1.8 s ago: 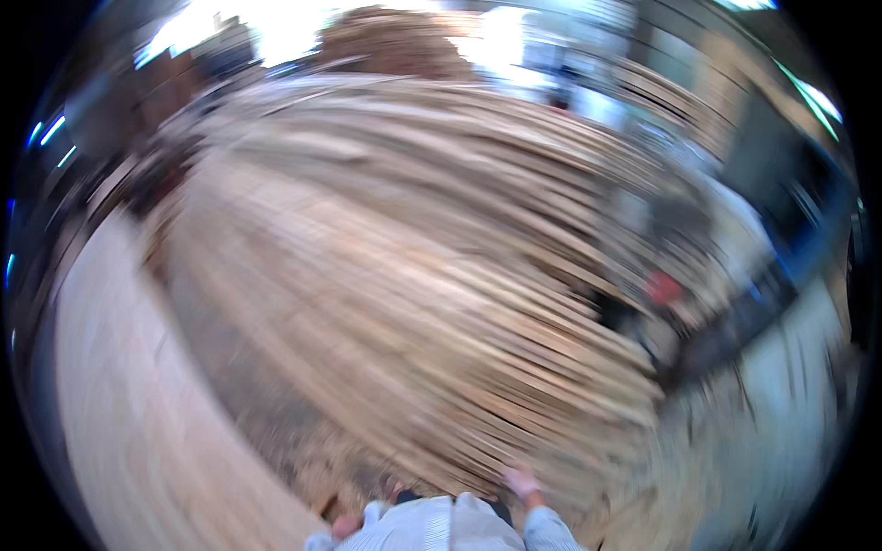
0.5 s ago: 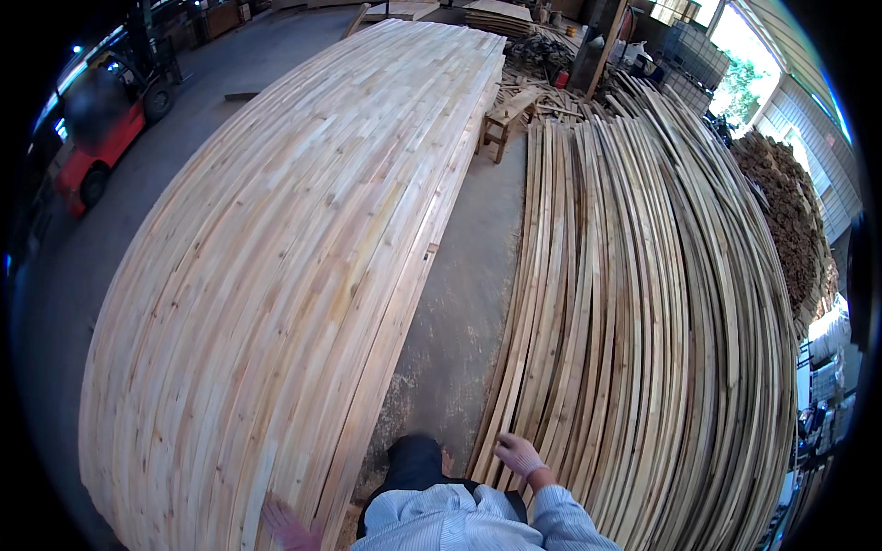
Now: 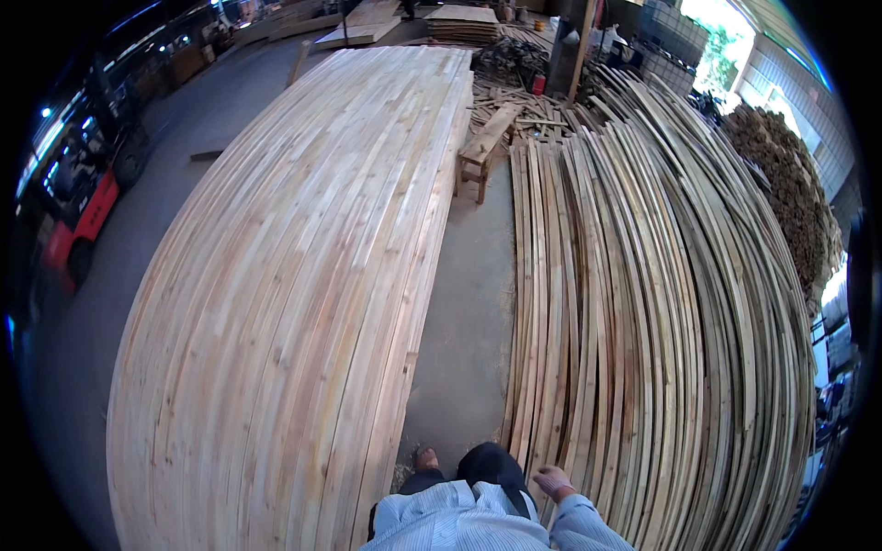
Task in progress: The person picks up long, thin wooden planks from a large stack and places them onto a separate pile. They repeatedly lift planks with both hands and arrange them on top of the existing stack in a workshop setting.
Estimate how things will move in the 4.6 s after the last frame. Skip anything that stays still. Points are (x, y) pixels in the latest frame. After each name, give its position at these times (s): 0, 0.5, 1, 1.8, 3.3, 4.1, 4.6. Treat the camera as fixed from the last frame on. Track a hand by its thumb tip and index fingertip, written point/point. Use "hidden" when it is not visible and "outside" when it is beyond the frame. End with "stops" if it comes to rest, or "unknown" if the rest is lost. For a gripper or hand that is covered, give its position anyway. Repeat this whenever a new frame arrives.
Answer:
long thin pale wooden plank: (420, 296) (420, 296) (420, 296) (442, 72) (484, 78) (496, 91) (505, 104)
left hand: (327, 509)/(302, 484) (430, 324)/(413, 304) (450, 207)/(447, 212) (446, 151)/(442, 157) (469, 152)/(464, 136) (477, 160)/(468, 144) (482, 208)/(468, 193)
right hand: (534, 477)/(537, 475) (555, 370)/(555, 373) (522, 217)/(522, 216) (457, 105)/(447, 99) (470, 111)/(459, 112) (474, 119)/(464, 118) (485, 119)/(477, 117)

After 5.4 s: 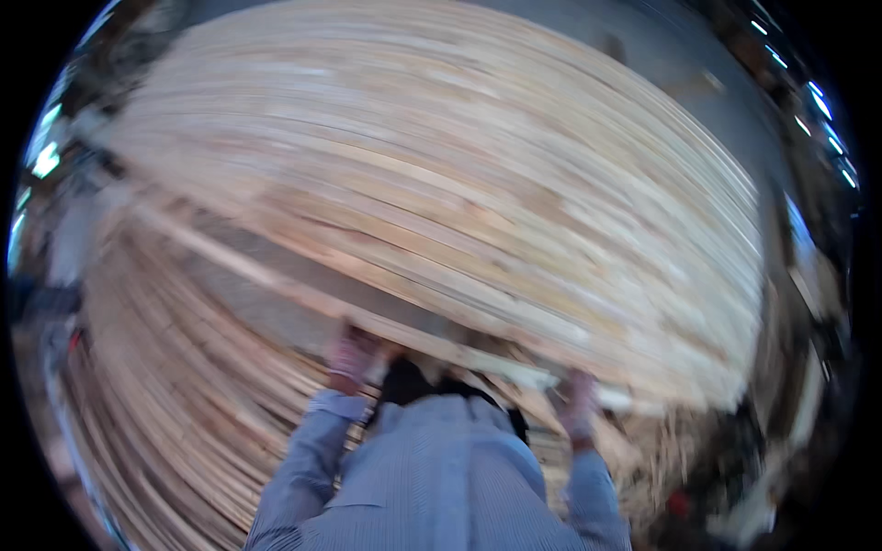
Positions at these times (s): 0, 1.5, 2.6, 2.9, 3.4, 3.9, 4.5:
long thin pale wooden plank: (361, 318) (155, 216) (436, 160) stops
long thin pale wooden plank: (393, 287) (393, 287) (451, 301) (438, 304) (425, 301) (327, 277) (300, 274)
left hand: (344, 318)/(368, 312) (390, 317)/(390, 311) (315, 317)/(323, 330) (308, 333)/(312, 346) (356, 346)/(364, 349) (367, 308)/(377, 305) (342, 300)/(363, 294)
right hand: (546, 393)/(566, 371) (400, 311)/(427, 313) (527, 354)/(530, 364) (550, 352)/(551, 362) (544, 361)/(546, 361) (562, 388)/(557, 389) (582, 416)/(585, 415)

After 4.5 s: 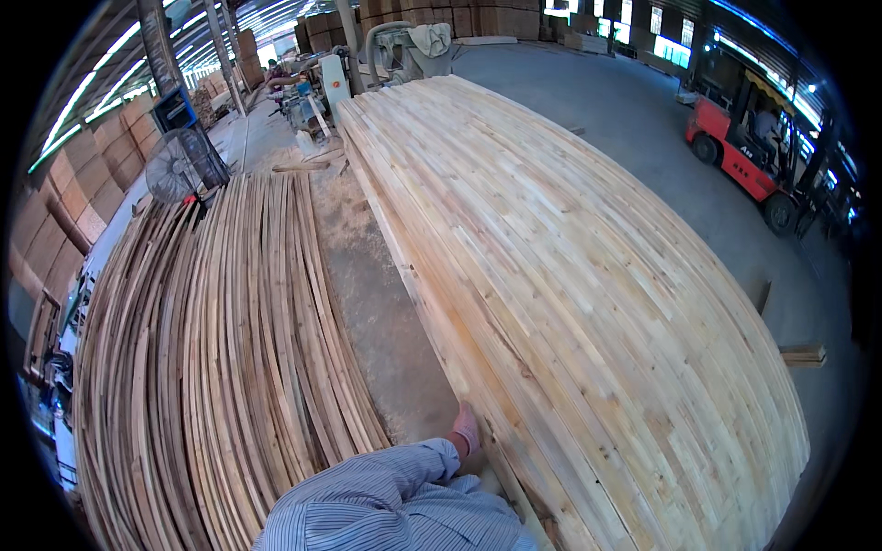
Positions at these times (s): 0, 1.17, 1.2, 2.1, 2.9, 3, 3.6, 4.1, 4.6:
long thin pale wooden plank: (448, 358) (411, 315) (411, 314) (398, 298) (392, 256) (392, 257) (380, 253) (403, 269) (335, 123)
long thin pale wooden plank: hidden hidden hidden hidden hidden hidden (456, 339) (456, 339) (548, 462)
left hand: (465, 401)/(482, 408) (449, 363)/(462, 370) (448, 360)/(461, 368) (478, 403)/(485, 410) (456, 334)/(463, 344) (454, 325)/(461, 334) (478, 396)/(495, 407) (431, 345)/(445, 358) (410, 368)/(421, 387)
right hand: outside outside outside (538, 526)/(545, 521) outside outside (491, 433)/(509, 426) (514, 542)/(519, 544) (575, 525)/(594, 527)

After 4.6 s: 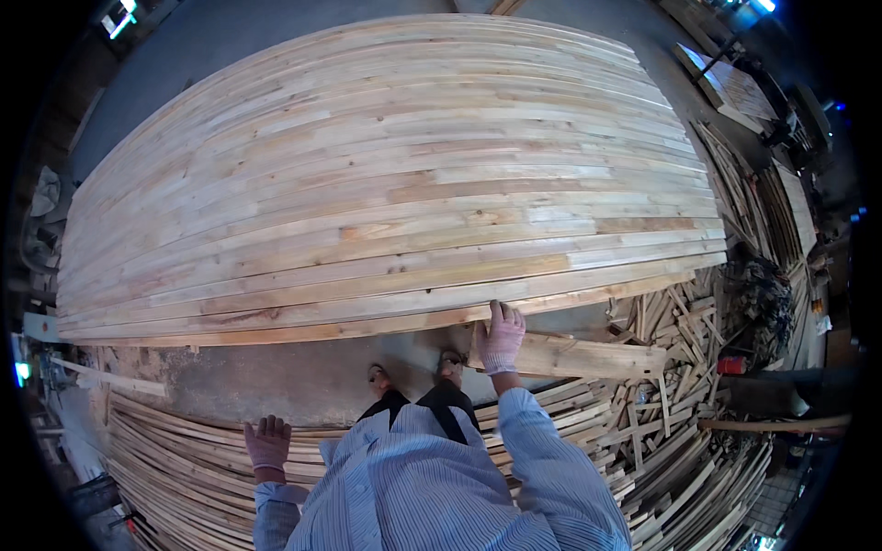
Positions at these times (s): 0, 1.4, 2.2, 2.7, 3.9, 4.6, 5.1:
long thin pale wooden plank: (386, 325) (242, 369) (227, 389) (195, 392) (193, 402) (184, 374) (154, 355)
left hand: (244, 419)/(265, 417) (272, 362)/(287, 350) (280, 387)/(296, 366) (234, 386)/(247, 366) (292, 372)/(305, 361) (269, 371)/(282, 362) (202, 367)/(209, 355)
right hand: (480, 324)/(495, 304) (568, 358)/(574, 328) (599, 352)/(603, 346) (542, 354)/(548, 348) (585, 310)/(593, 317) (585, 308)/(601, 309) (531, 342)/(548, 333)

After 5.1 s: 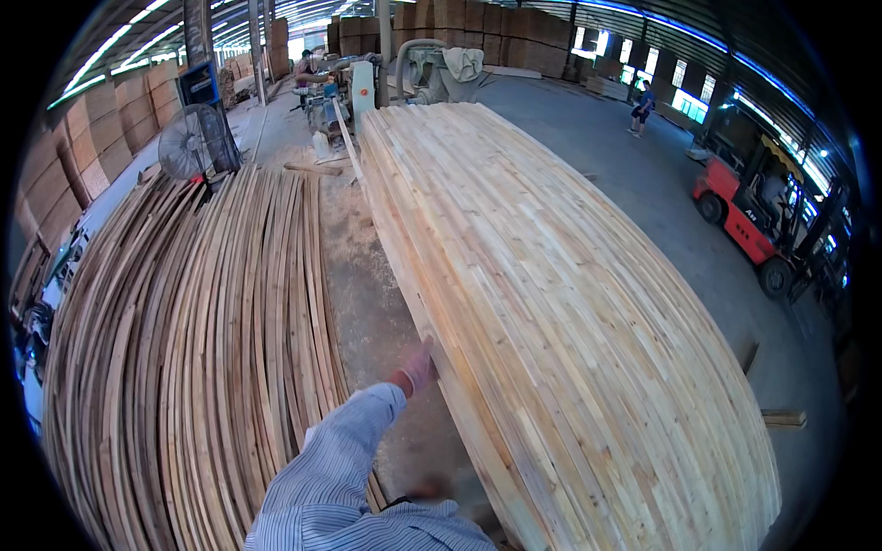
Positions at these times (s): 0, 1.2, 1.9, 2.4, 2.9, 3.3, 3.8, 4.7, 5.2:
long thin pale wooden plank: (400, 269) (354, 179) (354, 179) (354, 179) (354, 179) (354, 179) hidden hidden hidden
long thin pale wooden plank: (448, 351) (538, 489) (521, 426) (456, 383) (435, 385) (419, 386) (421, 371) (484, 478) (460, 387)
left hand: (437, 352)/(445, 353) (435, 393)/(431, 409) (456, 444)/(461, 448) (466, 413)/(501, 431) (442, 412)/(478, 432) (424, 399)/(456, 418) (408, 392)/(435, 402) (444, 447)/(458, 458) (460, 451)/(474, 457)
right hand: outside outside outside/(588, 544) outside outside outside outside outside outside

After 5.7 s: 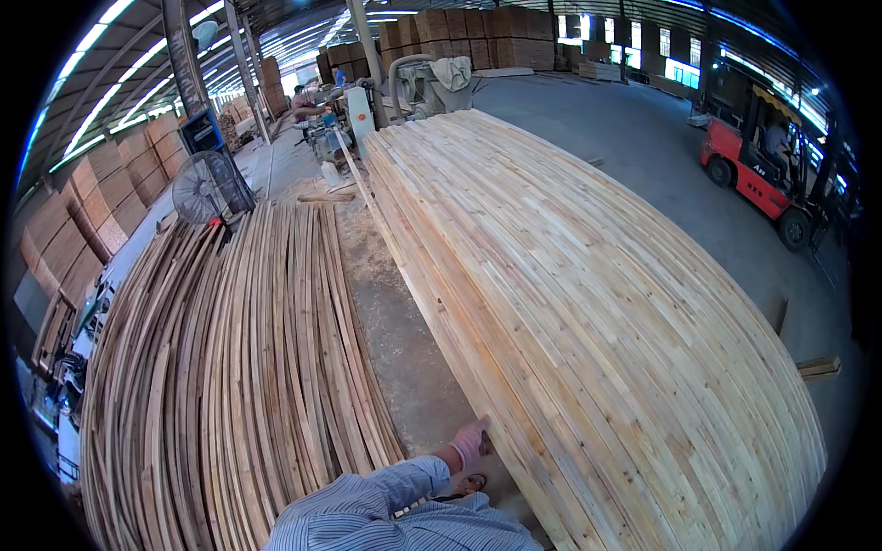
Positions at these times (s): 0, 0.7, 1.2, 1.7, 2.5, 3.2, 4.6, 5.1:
long thin pale wooden plank: (434, 324) (416, 292) (418, 283) (436, 289) (348, 175) (348, 175) (348, 175) hidden
long thin pale wooden plank: hidden hidden hidden (548, 455) (499, 379) (473, 364) (445, 367) (444, 351)
left hand: (488, 418)/(496, 424) (491, 396)/(500, 407) (515, 422)/(525, 430) (476, 392)/(481, 395) (472, 461)/(473, 460) (507, 415)/(520, 422) (477, 422)/(491, 428) (460, 390)/(475, 393)
right hand: outside (573, 547)/outside (536, 501)/(555, 486) outside/(613, 544) (620, 534)/(633, 526) outside outside outside

